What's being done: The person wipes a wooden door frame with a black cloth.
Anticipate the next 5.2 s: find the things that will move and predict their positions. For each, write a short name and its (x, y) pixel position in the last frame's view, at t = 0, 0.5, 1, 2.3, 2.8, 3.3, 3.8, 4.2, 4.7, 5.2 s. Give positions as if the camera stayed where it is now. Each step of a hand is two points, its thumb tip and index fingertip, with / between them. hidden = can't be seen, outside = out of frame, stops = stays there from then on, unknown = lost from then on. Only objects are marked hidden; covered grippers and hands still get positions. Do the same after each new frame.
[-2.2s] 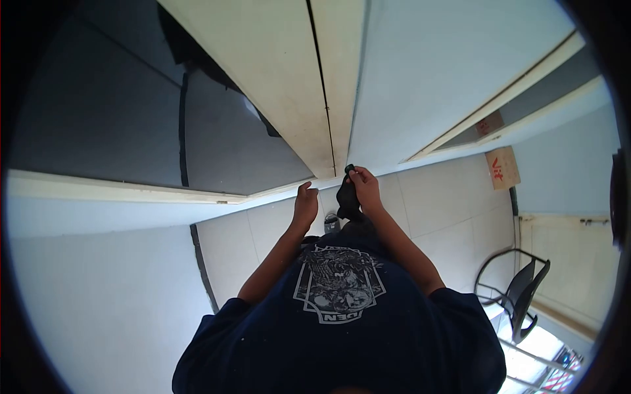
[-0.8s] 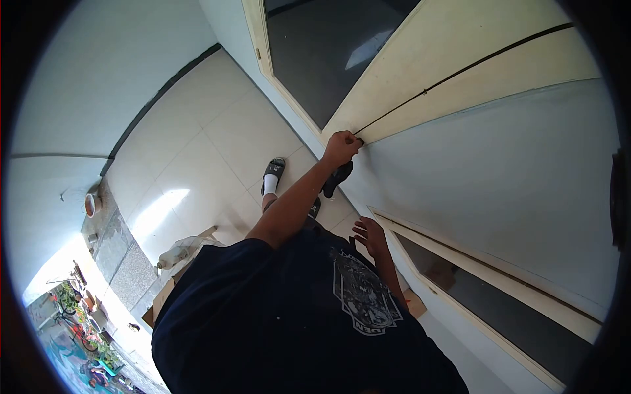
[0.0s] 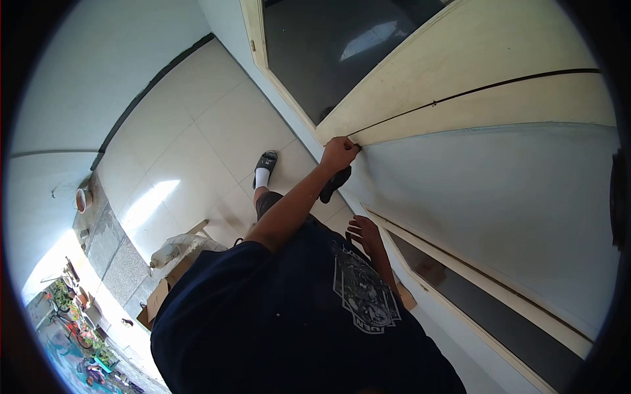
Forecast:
black cloth: (335, 181) (339, 180) (341, 178) (342, 185) (336, 174) (346, 176) (352, 176) (346, 176) (344, 184) (342, 175)

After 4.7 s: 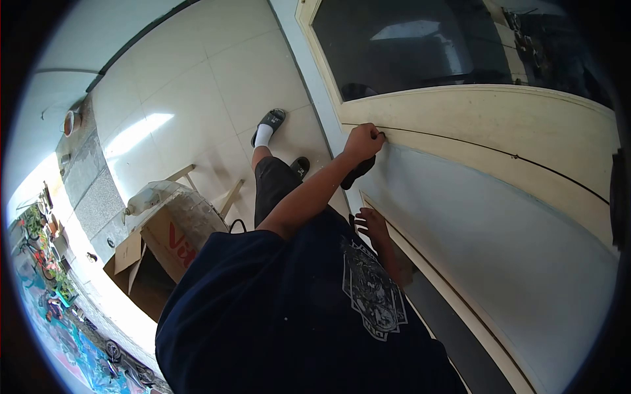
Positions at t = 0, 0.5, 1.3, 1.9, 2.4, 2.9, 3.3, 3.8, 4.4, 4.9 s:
black cloth: (359, 170) (359, 160) (378, 165) (372, 170) (371, 162) (370, 166) (362, 167) (327, 144) (342, 111) (352, 111)
left hand: (382, 137)/(376, 138) (380, 134)/(373, 134) (395, 136)/(387, 137) (401, 129)/(392, 131) (402, 126)/(393, 128) (402, 134)/(393, 137) (394, 136)/(387, 139) (361, 132)/(357, 132) (328, 91)/(323, 92) (345, 101)/(336, 102)
right hand: (364, 209)/(360, 210) (367, 208)/(363, 209) (366, 206)/(362, 207) (366, 196)/(361, 197) (370, 189)/(363, 188) (375, 184)/(367, 182) (391, 178)/(385, 171) (358, 139)/(355, 137) (364, 132)/(363, 130) (373, 136)/(372, 134)

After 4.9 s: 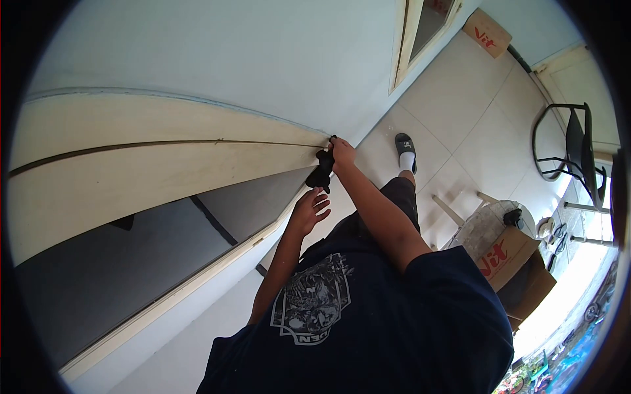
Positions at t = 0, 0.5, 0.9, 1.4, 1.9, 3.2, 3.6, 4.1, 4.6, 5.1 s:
black cloth: (321, 169) (317, 167) (319, 164) (318, 169) (318, 171) (310, 175) (316, 176) (318, 173) (304, 180) (299, 177)
right hand: (331, 137)/(330, 137) (328, 139)/(326, 138) (329, 139)/(327, 138) (329, 136)/(328, 136) (327, 137)/(325, 137) (322, 141)/(320, 141) (325, 143)/(323, 142) (324, 143)/(321, 142) (310, 141)/(307, 141) (301, 134)/(296, 138)

